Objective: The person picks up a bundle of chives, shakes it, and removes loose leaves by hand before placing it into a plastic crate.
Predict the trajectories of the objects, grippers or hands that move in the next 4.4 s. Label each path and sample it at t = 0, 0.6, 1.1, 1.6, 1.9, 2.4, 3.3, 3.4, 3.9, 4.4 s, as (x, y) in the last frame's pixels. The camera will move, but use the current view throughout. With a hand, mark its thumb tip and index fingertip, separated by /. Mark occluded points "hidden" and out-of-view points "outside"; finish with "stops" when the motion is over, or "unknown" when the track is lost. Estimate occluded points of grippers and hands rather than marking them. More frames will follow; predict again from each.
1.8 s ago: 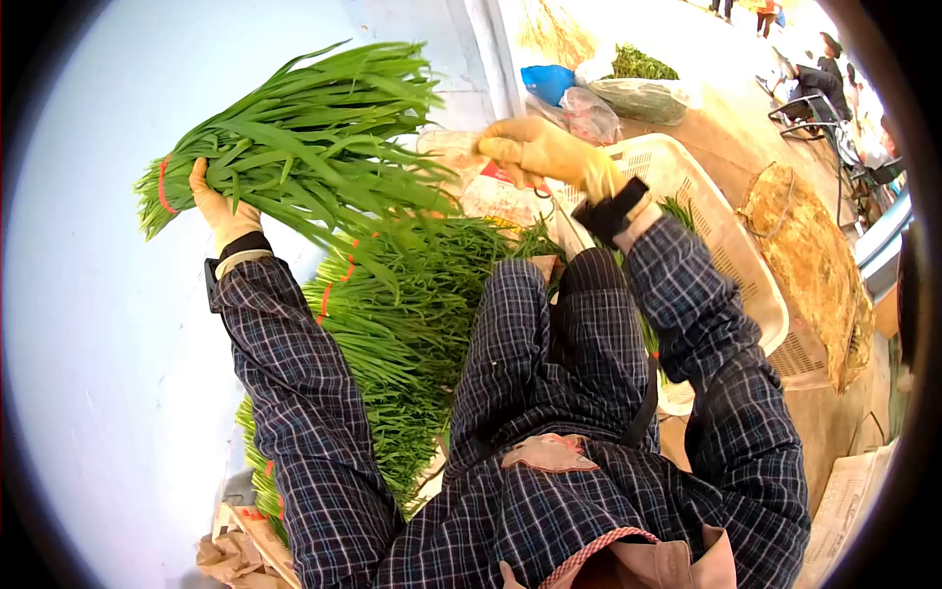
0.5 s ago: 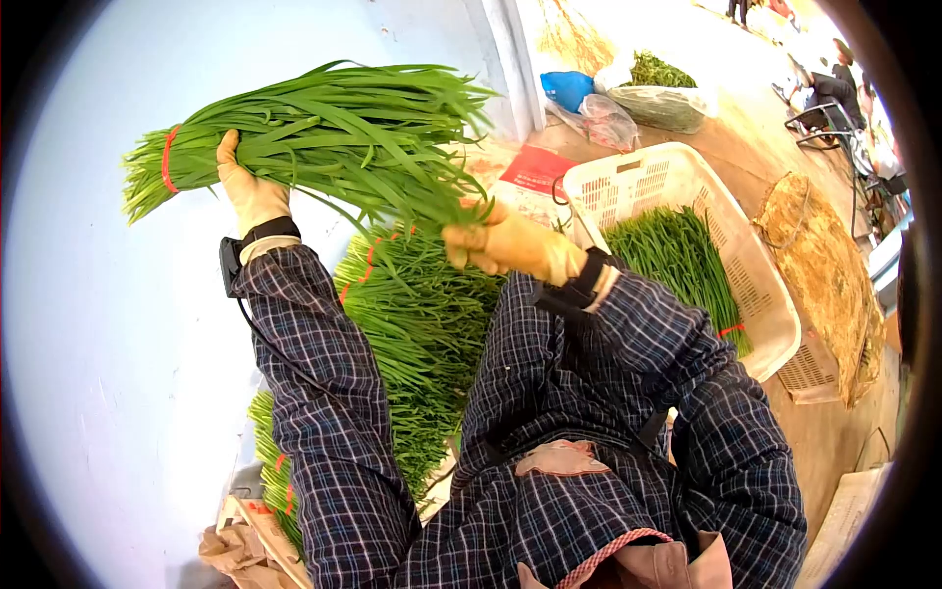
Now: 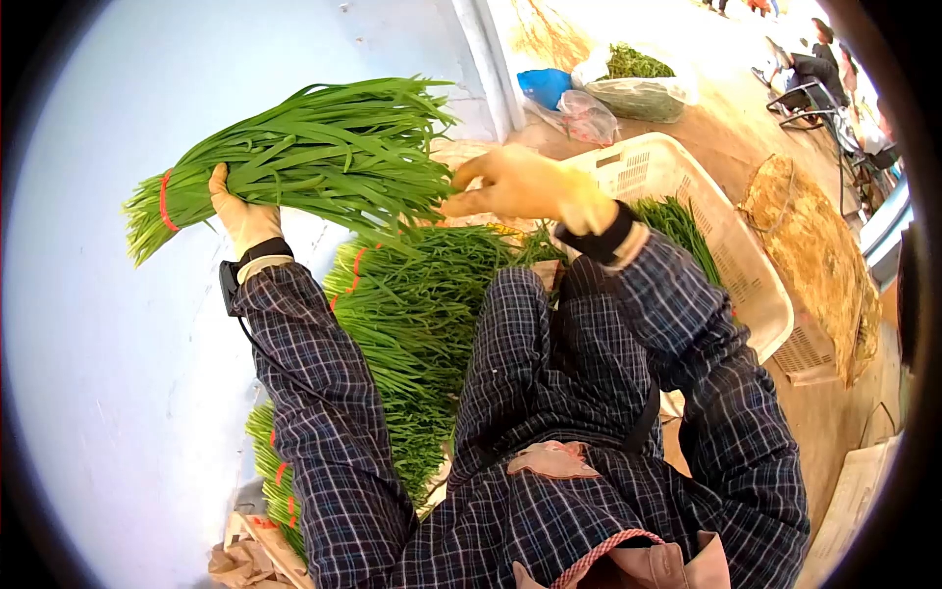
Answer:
chive bundle with red band: (294, 159) (295, 152) (280, 157) (653, 110) (659, 259) (598, 281) (590, 289) (583, 293) (601, 305) (597, 249)
left hand: (219, 163)/(229, 145) (227, 150)/(239, 133) (267, 132)/(245, 127) (695, 159)/(661, 105) (622, 239)/(589, 201) (524, 203)/(512, 176) (589, 241)/(590, 240) (587, 240)/(591, 238) (591, 285)/(628, 276) (600, 195)/(608, 168)
right hand: (449, 209)/(457, 177) (433, 237)/(427, 203) (554, 205)/(555, 179) (654, 34)/outside (637, 209)/(650, 175) (577, 247)/(602, 226) (603, 311)/(620, 288) unknown

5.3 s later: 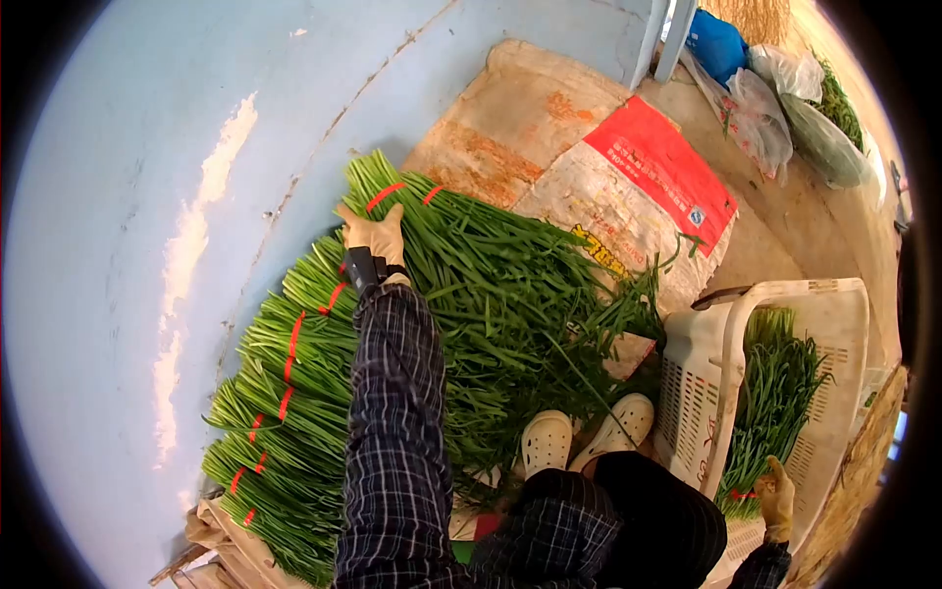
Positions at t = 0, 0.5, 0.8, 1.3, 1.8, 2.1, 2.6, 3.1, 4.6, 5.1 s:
chive bundle with red band: (442, 253) (442, 253) (414, 265) (237, 500) outside (552, 529) (553, 546) (550, 533) (482, 562) outside
left hand: (395, 200)/(379, 206) (390, 236)/(367, 239) (288, 316)/(310, 256) unknown
right hand: (762, 483)/(773, 456) (781, 466)/(793, 435) outside/(864, 309) unknown

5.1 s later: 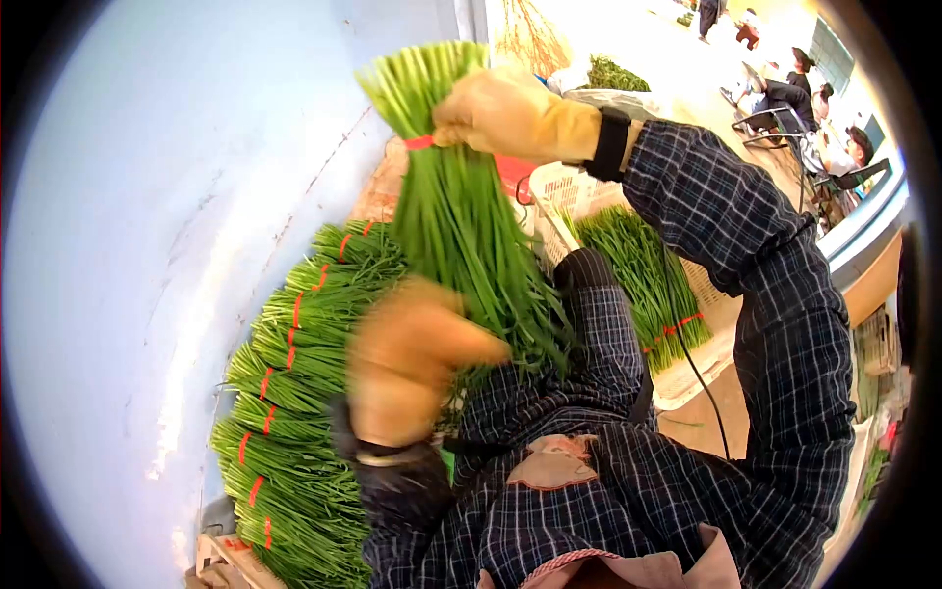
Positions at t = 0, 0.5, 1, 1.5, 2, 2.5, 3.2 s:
chive bundle with red band: (459, 214) (457, 224) (360, 164) (324, 107) (325, 103) (343, 94) (306, 120)
left hand: (428, 379)/(441, 292) (350, 160)/(375, 139) (286, 99)/(280, 103) (241, 42)/(237, 58) (222, 52)/(230, 53) (218, 43)/(233, 39) (195, 87)/(211, 82)
right hand: (438, 137)/(446, 120) (329, 96)/(349, 63) (541, 176)/(529, 173) (481, 208)/(500, 181) (527, 175)/(518, 187) (479, 151)/(463, 147) (512, 143)/(516, 84)

